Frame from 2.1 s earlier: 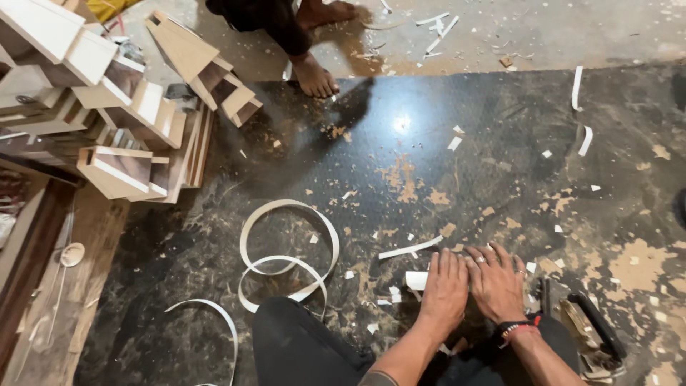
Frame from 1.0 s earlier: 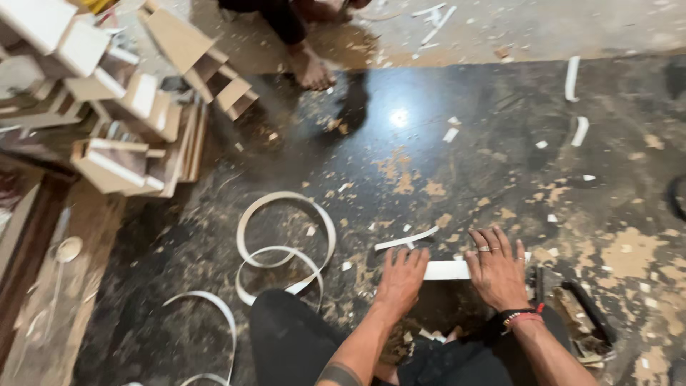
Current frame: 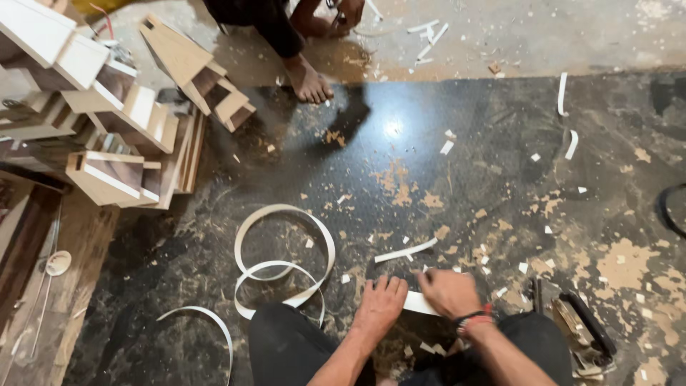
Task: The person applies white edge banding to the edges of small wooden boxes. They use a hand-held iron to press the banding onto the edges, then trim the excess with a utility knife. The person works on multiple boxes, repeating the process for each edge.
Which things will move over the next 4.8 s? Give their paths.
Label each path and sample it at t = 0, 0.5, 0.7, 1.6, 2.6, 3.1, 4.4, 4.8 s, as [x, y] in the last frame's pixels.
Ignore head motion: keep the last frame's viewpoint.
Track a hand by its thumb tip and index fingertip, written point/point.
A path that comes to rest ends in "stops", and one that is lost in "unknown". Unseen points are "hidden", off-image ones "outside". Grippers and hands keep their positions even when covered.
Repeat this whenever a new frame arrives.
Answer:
square wooden panel with white edge: [418, 302] [447, 315] [453, 309] [424, 298] [454, 290] [419, 287] [448, 270] [423, 258]
left hand: [397, 299]/[402, 282] [436, 287]/[414, 292] [450, 279]/[431, 285] [411, 268]/[404, 277] [453, 248]/[440, 246] [400, 251]/[389, 260] [443, 241]/[424, 237] [400, 230]/[395, 236]
right hand: [420, 273]/[433, 285] [459, 281]/[466, 291] [465, 275]/[462, 276] [424, 267]/[432, 272] [458, 253]/[457, 254] [436, 253]/[445, 260] [456, 233]/[457, 230] [440, 221]/[445, 221]

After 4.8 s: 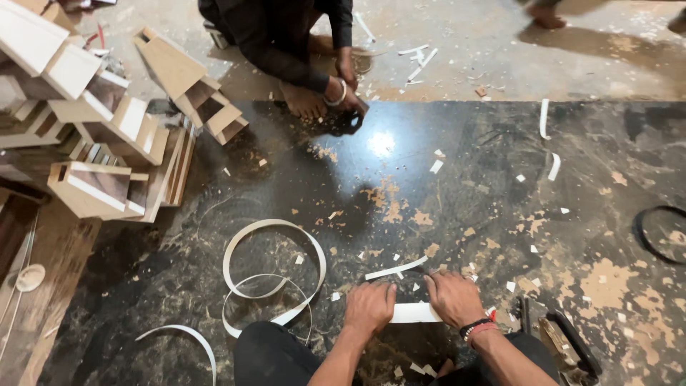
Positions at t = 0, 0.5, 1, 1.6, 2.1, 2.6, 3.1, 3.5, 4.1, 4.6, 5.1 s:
square wooden panel with white edge: [413, 311] [394, 306] [432, 307] [407, 314] [391, 306] [425, 311] [405, 306] [393, 291] [408, 299] [417, 304] [407, 304]
left hand: [393, 286]/[388, 289] [381, 283]/[375, 296] [424, 281]/[414, 283] [383, 289]/[377, 300] [376, 280]/[370, 292] [425, 281]/[412, 269] [387, 279]/[377, 280] [375, 266]/[370, 276] [396, 276]/[385, 265] [413, 279]/[398, 280] [387, 279]/[382, 285]
right hand: [427, 278]/[431, 276] [401, 283]/[409, 273] [437, 278]/[439, 277] [430, 288]/[434, 289] [397, 284]/[406, 277] [430, 277]/[435, 280] [430, 280]/[435, 285] [381, 268]/[385, 264] [417, 269]/[424, 272] [424, 276]/[429, 278] [417, 273]/[423, 266]

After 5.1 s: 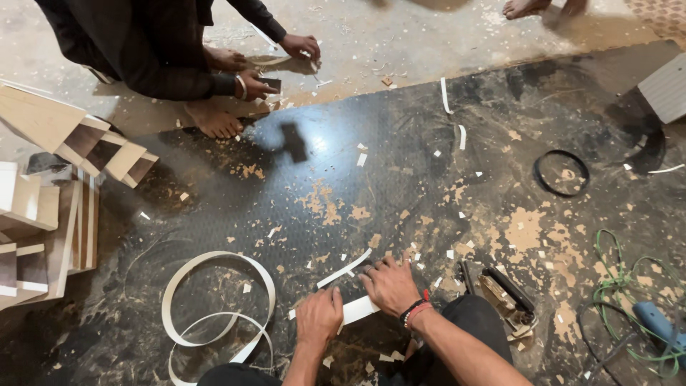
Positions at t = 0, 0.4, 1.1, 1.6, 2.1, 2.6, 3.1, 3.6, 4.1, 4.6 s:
square wooden panel with white edge: [359, 308] [360, 309] [356, 318] [369, 309] [368, 314] [357, 316] [369, 313] [357, 319] [381, 321] [383, 341]
left hand: [336, 289]/[334, 296] [339, 293]/[336, 302] [338, 295]/[335, 303] [341, 296]/[338, 301] [341, 303]/[339, 308] [340, 298]/[338, 302] [342, 303]/[339, 305] [346, 302]/[342, 307] [353, 327]/[345, 326] outside
right hand: [361, 277]/[366, 268] [351, 279]/[360, 266] [338, 291]/[345, 289] [363, 282]/[375, 284] [369, 291]/[381, 286] [349, 300]/[352, 295] [373, 289]/[383, 287] [353, 304]/[362, 300] [404, 304]/[408, 302] outside/[430, 357]

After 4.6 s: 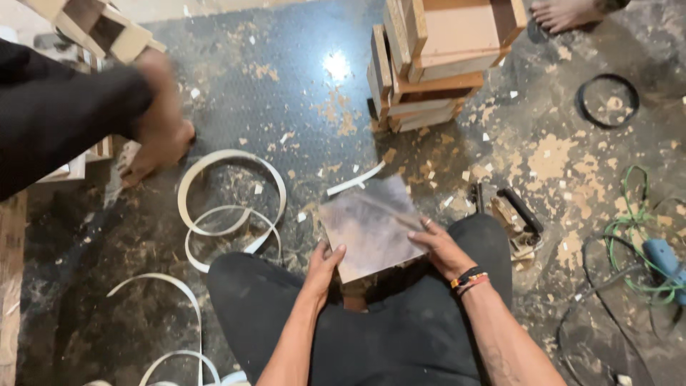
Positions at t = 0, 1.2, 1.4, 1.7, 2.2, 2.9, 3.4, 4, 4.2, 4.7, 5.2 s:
square wooden panel with white edge: [373, 228] [311, 151] [306, 77] [254, 96] stops
coiled white edge banding: [232, 208] [232, 208] [232, 208] [232, 208] [232, 208] [232, 208] [249, 221] [169, 190] [174, 206] [197, 219] [189, 211]
long white edge banding strip: [189, 293] [189, 293] [189, 293] [189, 293] [189, 293] [189, 293] [189, 293] [189, 293] [189, 293] [189, 293] [185, 322]
left hand: [344, 245]/[338, 236] [324, 200]/[285, 186] [307, 165]/[289, 133] [348, 268]/[348, 251] outside/[374, 379] [274, 306]/[267, 291] [265, 260]/[251, 235] [187, 205]/[175, 189] [235, 242]/[230, 242] [232, 269]/[226, 263] [181, 312]/[162, 321]
right hand: [410, 234]/[409, 215] [416, 258]/[407, 253] [417, 260]/[407, 255] [419, 260]/[410, 257] [425, 339]/[415, 330] [526, 176]/[514, 182] [394, 268]/[388, 267] [380, 289]/[375, 281] [378, 284]/[371, 282] [387, 286]/[380, 284] [399, 277]/[393, 277]

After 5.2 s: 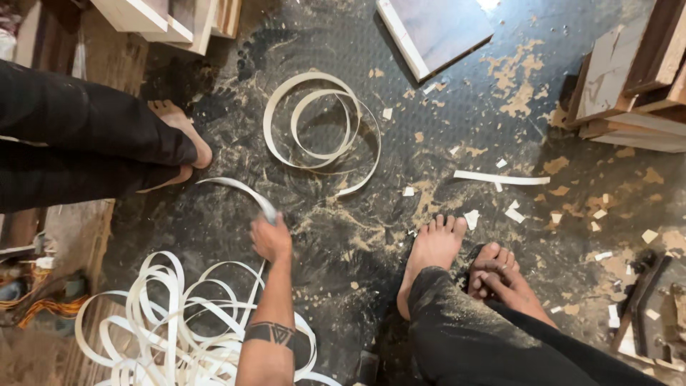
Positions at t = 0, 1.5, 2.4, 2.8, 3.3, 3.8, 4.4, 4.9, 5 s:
long white edge banding strip: [268, 212] [419, 201] [626, 328] [647, 333] [642, 315] [614, 147] [513, 102] [468, 87] [521, 74]
left hand: [278, 210]/[261, 210] [427, 236]/[422, 230] outside outside outside [614, 166]/[597, 152] [439, 97]/[441, 79] [380, 139]/[402, 90] [455, 149]/[496, 82]
right hand: [485, 275]/[476, 270] outside outside outside outside outside [667, 159]/[667, 154] [606, 166]/[600, 155] [576, 144]/[565, 125]

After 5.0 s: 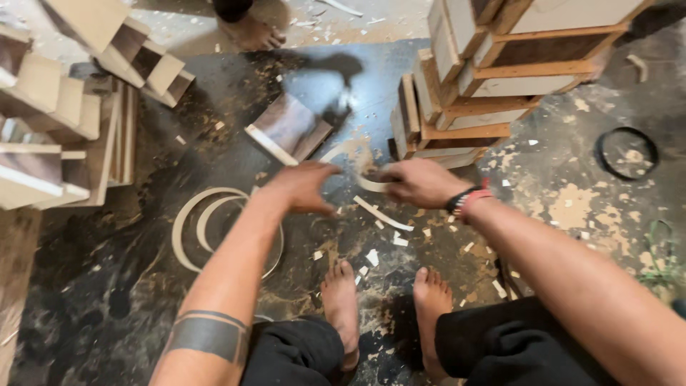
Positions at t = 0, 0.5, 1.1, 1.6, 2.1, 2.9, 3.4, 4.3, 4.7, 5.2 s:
long white edge banding strip: [354, 161] [312, 171] [309, 162] [302, 165] [302, 163] [274, 172] [276, 171] [321, 209] [339, 204] [339, 212]
short white edge banding offcut: [383, 217] [383, 217] [383, 217] [383, 217] [383, 217] [383, 217] [391, 183] [400, 132] [406, 125] [414, 144]
left hand: [331, 215]/[338, 169] [377, 182]/[372, 167] [386, 168]/[380, 164] [378, 170]/[378, 157] [384, 163]/[376, 154] [343, 170]/[338, 166] [340, 159]/[346, 152] [396, 147]/[385, 144] [412, 132]/[405, 136] [415, 148]/[410, 150]
right hand: [387, 189]/[381, 181] [377, 167]/[380, 168] [409, 168]/[403, 159] [399, 168]/[401, 156] [403, 161]/[402, 148] [422, 207]/[418, 204] [400, 200]/[395, 202] [440, 135]/[422, 140] [426, 138]/[422, 137] [435, 119]/[437, 124]

